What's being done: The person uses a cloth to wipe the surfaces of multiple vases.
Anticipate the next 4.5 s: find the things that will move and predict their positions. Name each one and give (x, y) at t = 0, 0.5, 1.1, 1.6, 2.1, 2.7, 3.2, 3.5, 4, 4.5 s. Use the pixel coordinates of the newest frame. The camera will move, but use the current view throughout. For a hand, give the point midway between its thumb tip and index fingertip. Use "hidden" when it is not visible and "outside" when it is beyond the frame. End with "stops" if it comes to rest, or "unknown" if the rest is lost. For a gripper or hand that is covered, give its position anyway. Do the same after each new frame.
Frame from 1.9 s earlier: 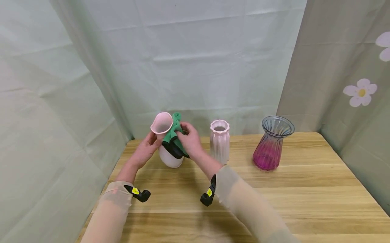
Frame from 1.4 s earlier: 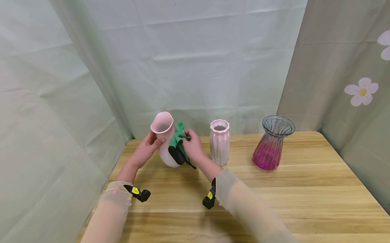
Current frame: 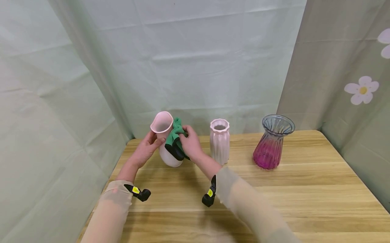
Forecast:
green cloth with black trim: (175, 139) (173, 134) (173, 137) (182, 152) (184, 153) (187, 152) (189, 152) (189, 152) (189, 152) (186, 147)
right hand: (172, 131) (170, 125) (171, 130) (180, 146) (182, 147) (186, 144) (188, 144) (188, 145) (188, 144) (186, 140)

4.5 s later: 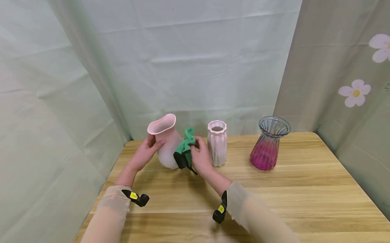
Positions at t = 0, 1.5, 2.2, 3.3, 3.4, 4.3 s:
green cloth with black trim: (184, 148) (178, 145) (182, 152) (173, 136) (173, 136) (182, 153)
right hand: (184, 141) (177, 139) (181, 145) (171, 128) (171, 128) (180, 148)

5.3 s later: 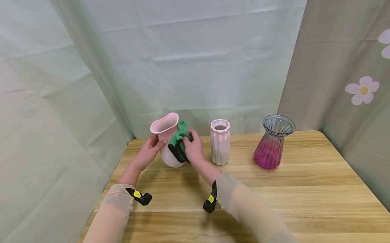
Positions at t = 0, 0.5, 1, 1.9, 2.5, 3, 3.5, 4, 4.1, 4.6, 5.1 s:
green cloth with black trim: (178, 141) (176, 137) (179, 144) (186, 152) (190, 152) (189, 152) (189, 151) (186, 140) (184, 136) (178, 135) (177, 135)
right hand: (176, 133) (173, 128) (178, 138) (185, 146) (189, 145) (189, 145) (188, 143) (185, 133) (183, 129) (175, 124) (174, 125)

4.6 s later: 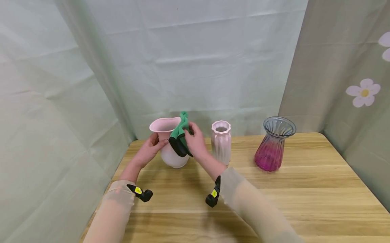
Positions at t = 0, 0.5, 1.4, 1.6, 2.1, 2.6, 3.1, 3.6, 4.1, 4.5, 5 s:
green cloth with black trim: (179, 136) (179, 136) (187, 150) (189, 153) (187, 149) (184, 139) (182, 131) (178, 136) (185, 148) (188, 154) (186, 149)
right hand: (177, 126) (175, 127) (185, 145) (186, 148) (186, 143) (181, 132) (180, 124) (175, 129) (183, 143) (186, 149) (183, 143)

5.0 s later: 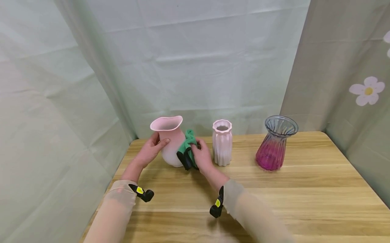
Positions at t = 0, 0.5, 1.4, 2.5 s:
green cloth with black trim: (187, 148) (179, 137) (179, 136) (190, 154)
right hand: (184, 142) (177, 130) (176, 128) (188, 151)

